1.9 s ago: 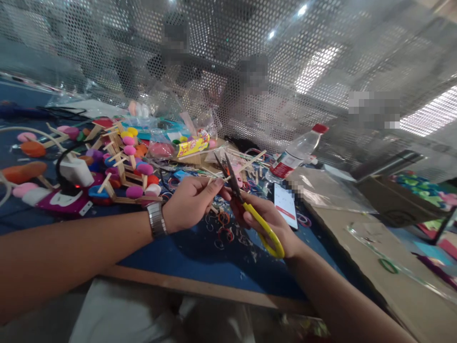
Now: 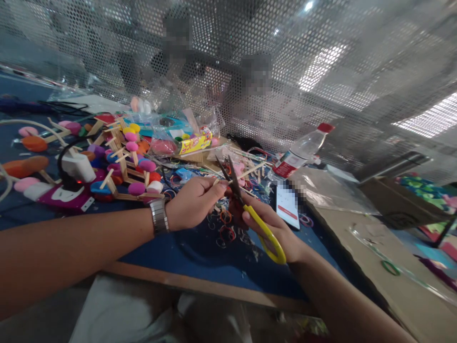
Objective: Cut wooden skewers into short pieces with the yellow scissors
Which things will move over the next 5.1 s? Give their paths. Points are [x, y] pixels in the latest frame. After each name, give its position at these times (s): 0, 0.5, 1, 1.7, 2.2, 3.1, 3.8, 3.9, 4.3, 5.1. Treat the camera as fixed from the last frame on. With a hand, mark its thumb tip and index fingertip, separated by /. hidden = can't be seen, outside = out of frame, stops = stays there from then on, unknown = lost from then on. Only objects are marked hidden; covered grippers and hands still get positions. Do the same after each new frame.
yellow-handled scissors: [247, 209] [245, 208] [246, 205] [250, 201] [253, 201] [256, 199] [255, 195] [256, 195] [252, 200] [249, 205]
long wooden skewer: [245, 173] [243, 172] [243, 170] [240, 170] [236, 168] [237, 163] [235, 161] [235, 161] [241, 166] [245, 171]
left hand: [228, 181]/[213, 202] [228, 180]/[213, 203] [230, 179]/[228, 198] [227, 181]/[212, 202] [225, 176]/[212, 199] [226, 174]/[215, 195] [225, 170]/[226, 186] [224, 170]/[226, 186] [230, 174]/[221, 198] [231, 178]/[230, 200]
right hand: [240, 211]/[222, 196] [237, 212]/[220, 200] [236, 207]/[224, 197] [241, 204]/[227, 201] [246, 205]/[230, 202] [254, 202]/[236, 203] [254, 195]/[230, 198] [251, 195]/[230, 199] [245, 205]/[233, 200] [240, 211]/[227, 197]

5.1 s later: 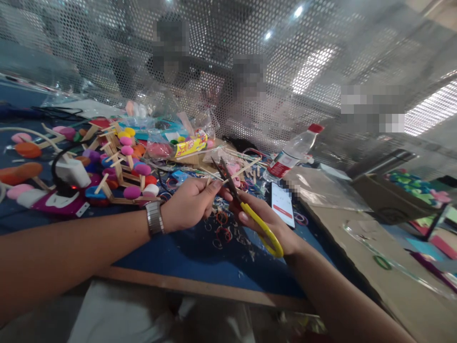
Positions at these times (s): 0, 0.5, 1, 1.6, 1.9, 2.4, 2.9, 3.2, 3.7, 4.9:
left hand: [226, 180]/[225, 202] [224, 183]/[212, 207] [224, 184]/[225, 203] [222, 186]/[222, 199] [222, 184]/[218, 202] [222, 186]/[216, 205] [222, 187]/[219, 203] [224, 188]/[219, 204] [222, 185]/[216, 205] [226, 192]/[222, 210]
right hand: [235, 212]/[223, 199] [234, 209]/[221, 203] [232, 210]/[227, 212] [233, 208]/[217, 193] [235, 209]/[219, 191] [235, 209]/[218, 194] [237, 211]/[218, 197] [236, 211]/[219, 196] [232, 211]/[218, 196] [239, 217]/[224, 190]

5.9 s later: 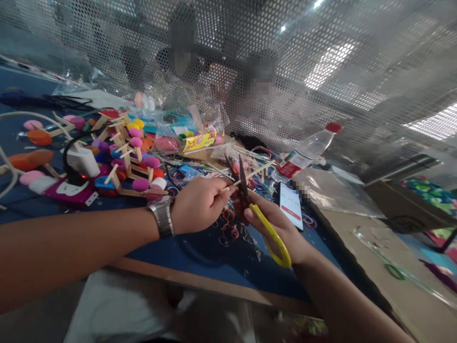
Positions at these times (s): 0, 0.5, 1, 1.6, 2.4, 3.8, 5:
yellow-handled scissors: [253, 208] [252, 207] [251, 205] [256, 201] [257, 201] [259, 196] [245, 205]
long wooden skewer: [251, 174] [249, 171] [248, 169] [248, 168] [247, 165] [239, 165] [230, 172]
left hand: [234, 189]/[223, 206] [233, 182]/[218, 200] [232, 181]/[217, 199] [231, 177]/[230, 200] [233, 178]/[218, 195] [231, 177]/[235, 192] [222, 173]/[217, 177]
right hand: [242, 208]/[226, 190] [240, 210]/[227, 199] [239, 208]/[225, 196] [245, 203]/[230, 191] [246, 202]/[233, 202] [250, 193]/[237, 203] [230, 210]/[225, 204]

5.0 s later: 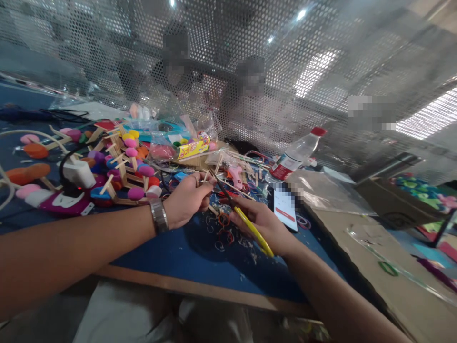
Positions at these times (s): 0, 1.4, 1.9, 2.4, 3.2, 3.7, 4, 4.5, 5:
yellow-handled scissors: [239, 211] [271, 195] [245, 205] [253, 207] [239, 212] [237, 211] [238, 210] [251, 203] [249, 204]
short wooden skewer pieces: [206, 178] [235, 202] [221, 218] [222, 209] [225, 215] [224, 215] [224, 214] [226, 222] [226, 223]
left hand: [216, 180]/[211, 184] [233, 201]/[229, 210] [237, 225]/[237, 223] [234, 210]/[233, 210] [245, 212]/[239, 211] [243, 212]/[233, 210] [245, 210]/[231, 211] [248, 225]/[230, 218] [249, 218]/[235, 228]
right hand: [224, 216]/[220, 210] [245, 196]/[252, 185] [223, 212]/[229, 197] [226, 237]/[241, 197] [218, 232]/[228, 200] [217, 232]/[229, 197] [217, 238]/[228, 196] [230, 211]/[238, 199] [228, 212]/[236, 199]

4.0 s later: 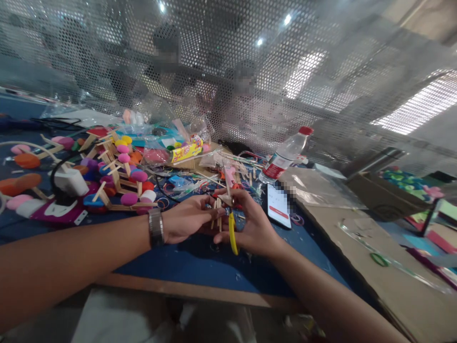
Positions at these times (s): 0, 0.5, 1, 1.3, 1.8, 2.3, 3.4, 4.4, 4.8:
yellow-handled scissors: [231, 212] [244, 204] [242, 204] [242, 206] [239, 207] [241, 206] [244, 204] [236, 215] [251, 200]
short wooden skewer pieces: [218, 215] [220, 223] [220, 224] [219, 224] [218, 227] [218, 225] [219, 226] [218, 231] [221, 224]
left hand: [237, 211]/[225, 212] [241, 226]/[224, 220] [241, 219]/[229, 229] [241, 227]/[230, 234] [241, 226]/[230, 235] [240, 224]/[231, 234] [240, 225]/[232, 233] [239, 242]/[230, 240] [239, 234]/[233, 238]
right hand: [212, 240]/[221, 198] [224, 213]/[231, 201] [222, 213]/[229, 200] [222, 214]/[229, 200] [221, 217]/[227, 201] [223, 215]/[229, 198] [224, 210]/[231, 197] [219, 229]/[224, 209] [230, 209]/[234, 196]

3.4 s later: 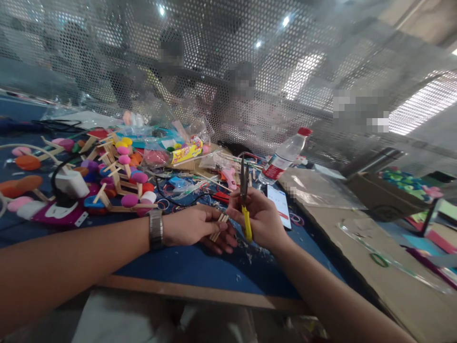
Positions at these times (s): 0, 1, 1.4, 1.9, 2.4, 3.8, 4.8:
yellow-handled scissors: [244, 205] [236, 216] [251, 201] [242, 211] [241, 211] [251, 220] [252, 220]
short wooden skewer pieces: [219, 227] [219, 232] [221, 224] [221, 227] [221, 228] [218, 209] [217, 210]
left hand: [240, 226]/[232, 234] [239, 243]/[230, 240] [239, 234]/[233, 239] [241, 235]/[235, 240] [243, 237]/[233, 241] [233, 212]/[230, 217] [233, 214]/[231, 217]
right hand: [225, 211]/[231, 197] [220, 230]/[224, 209] [230, 210]/[234, 197] [225, 228]/[227, 209] [224, 227]/[226, 206] [241, 228]/[227, 220] [241, 228]/[233, 224]

